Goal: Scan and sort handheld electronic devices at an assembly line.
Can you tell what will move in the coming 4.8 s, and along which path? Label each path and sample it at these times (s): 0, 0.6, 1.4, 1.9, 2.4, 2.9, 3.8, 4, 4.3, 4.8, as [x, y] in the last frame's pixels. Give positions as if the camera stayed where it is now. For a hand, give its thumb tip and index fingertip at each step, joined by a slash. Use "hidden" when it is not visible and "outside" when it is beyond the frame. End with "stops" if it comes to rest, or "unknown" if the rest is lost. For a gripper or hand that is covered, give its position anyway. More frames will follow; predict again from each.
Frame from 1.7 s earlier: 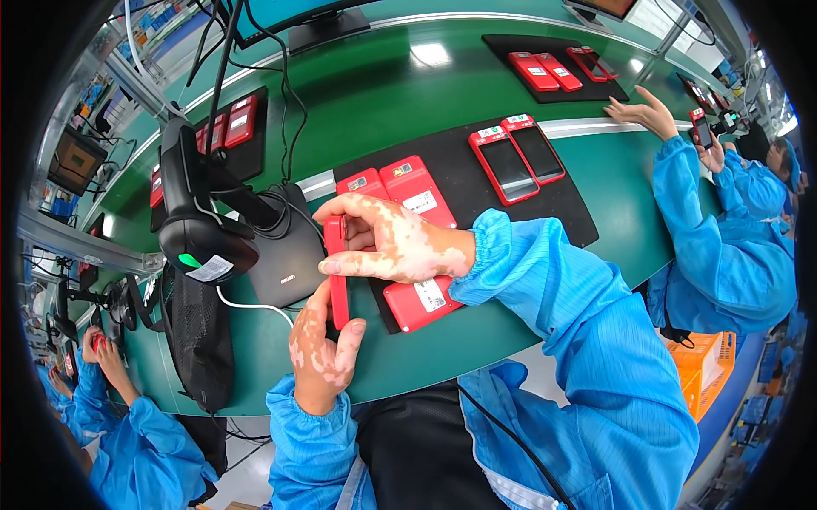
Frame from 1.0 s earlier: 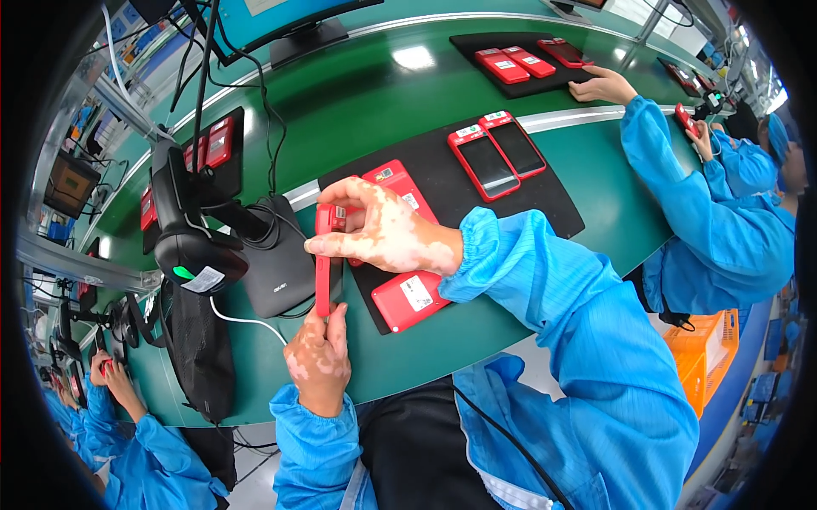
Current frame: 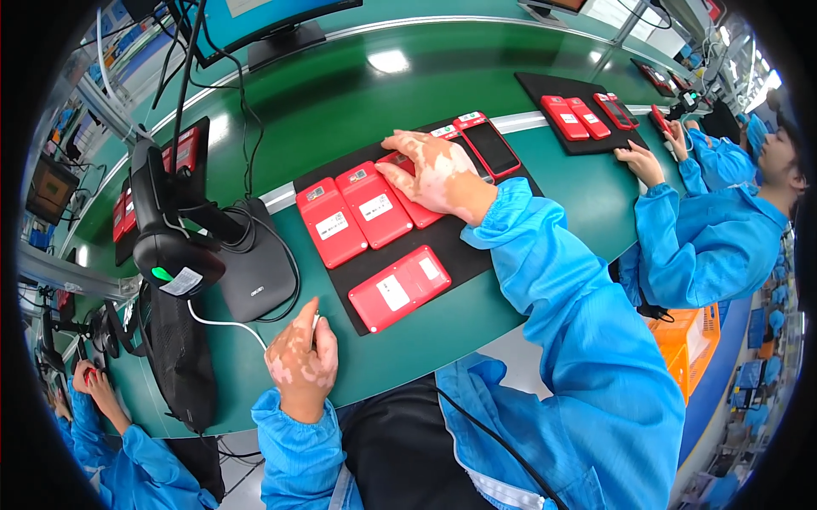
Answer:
red handheld terminal: [462, 150] [453, 168] [277, 258] [267, 274] [246, 285] [250, 285] [303, 265] stops
white USB cable: [229, 323] [229, 325] [238, 298] [240, 295] [170, 233] [187, 262] [222, 313] stops
left hand: [318, 321]/[312, 303] [314, 317]/[305, 294] [296, 310]/[284, 294] [293, 311]/[287, 302] [265, 318]/[230, 283] [258, 326]/[219, 290] [316, 316]/[301, 296] stops
right hand: [383, 159]/[395, 139] [428, 154]/[440, 129] [322, 170]/[314, 166] [307, 205]/[309, 197] [298, 288]/[265, 239] [295, 301]/[259, 254] [285, 231]/[307, 222] [283, 233]/[304, 223] stops

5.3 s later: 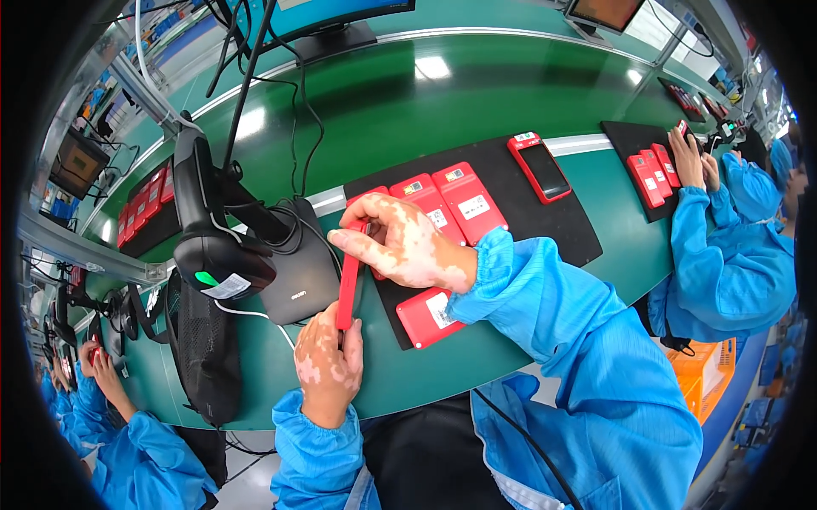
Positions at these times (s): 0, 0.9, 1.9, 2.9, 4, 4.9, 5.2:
red handheld terminal: [350, 275] [346, 269] [515, 179] [506, 187] stops
red handheld terminal: [539, 167] [539, 167] hidden [559, 168] [368, 259] [315, 282] [312, 282]
white USB cable: [255, 314] [253, 312] [259, 313] [252, 312] [248, 315] [231, 303] [230, 298]
left hand: [353, 324]/[340, 304] [340, 321]/[332, 311] [350, 318]/[343, 308] [348, 319]/[343, 304] [348, 315]/[347, 304] [307, 325]/[263, 284] [302, 324]/[259, 284]
right hand: [333, 243]/[351, 233] [332, 245]/[346, 219] [493, 132]/[498, 124] [539, 147]/[562, 123] [363, 240]/[381, 199] [349, 305]/[312, 240] [344, 304]/[312, 238]

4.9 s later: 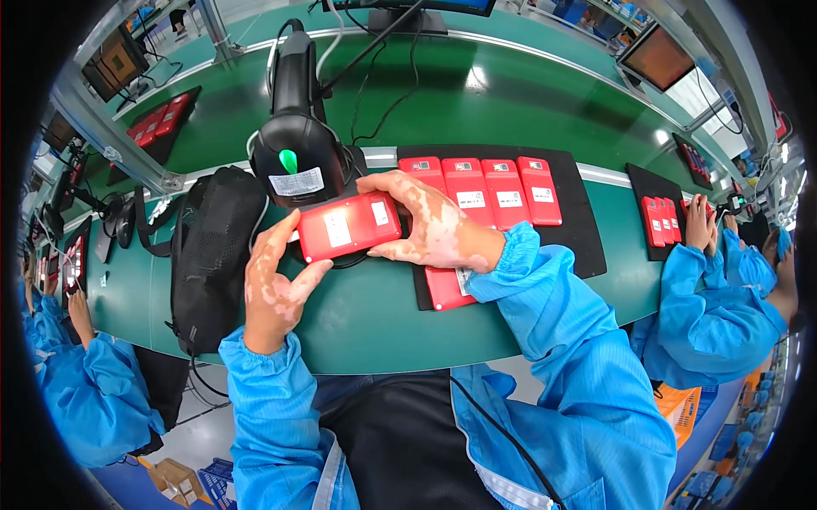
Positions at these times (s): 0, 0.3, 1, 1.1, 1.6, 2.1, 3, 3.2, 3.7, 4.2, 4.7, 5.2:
red handheld terminal: [349, 226] [345, 224] [375, 238] [374, 240] [377, 244] [374, 245] [369, 244] [363, 243] [363, 243] [367, 240] [344, 222] [335, 222]
white USB cable: [257, 223] [257, 219] [274, 233] [272, 232] [273, 234] [272, 234] [270, 235] [270, 235] [270, 234] [270, 236] hidden hidden
left hand: [325, 267]/[297, 213] [320, 265]/[294, 211] [367, 285]/[347, 257] [377, 288]/[355, 256] [380, 293]/[358, 258] [378, 295]/[358, 257] [374, 295]/[353, 260] [374, 296]/[349, 267] [375, 297]/[349, 267] [363, 294]/[348, 257] [291, 243]/[292, 212] [277, 236]/[279, 211]
right hand: [376, 256]/[360, 184] [370, 254]/[360, 183] [370, 224]/[383, 174] [370, 231]/[381, 178] [372, 236]/[379, 186] [370, 238]/[377, 188] [357, 260]/[377, 185] [354, 257]/[378, 183] [353, 259]/[377, 185] [358, 256]/[374, 189] [353, 254]/[344, 184] [343, 251]/[340, 186]

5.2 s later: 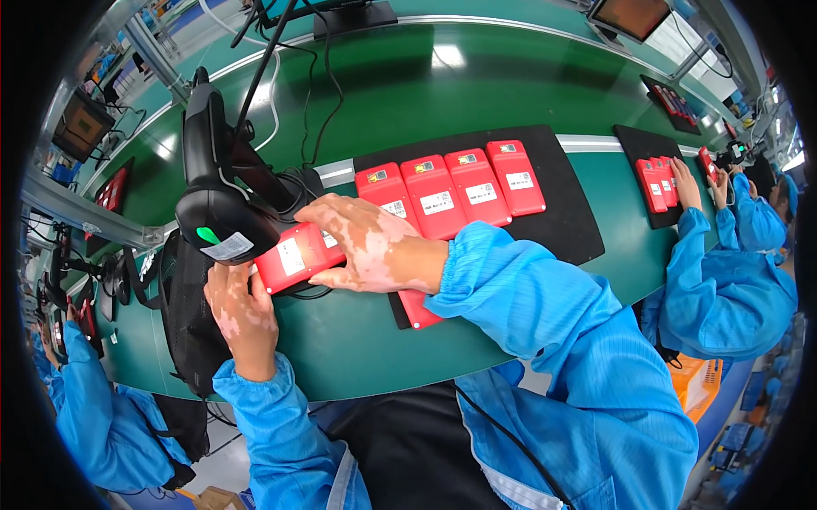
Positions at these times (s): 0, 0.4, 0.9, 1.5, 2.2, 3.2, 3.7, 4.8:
red handheld terminal: [300, 255] [300, 262] [370, 243] [381, 263] [382, 263] [380, 263] [393, 242] [550, 171]
white USB cable: hidden hidden [235, 269] [252, 271] [252, 272] [252, 271] [254, 269] [282, 337]
left hand: [253, 275]/[248, 251] [255, 280]/[248, 258] [334, 298]/[329, 271] [345, 308]/[341, 291] [345, 307]/[341, 289] [343, 308]/[341, 289] [341, 306]/[340, 291] [424, 315]/[404, 269]
right hand: [317, 280]/[301, 215] [323, 284]/[300, 225] [371, 238]/[374, 170] [388, 279]/[388, 211] [386, 276]/[389, 213] [386, 276]/[387, 213] [401, 234]/[404, 191] [559, 133]/[569, 122]

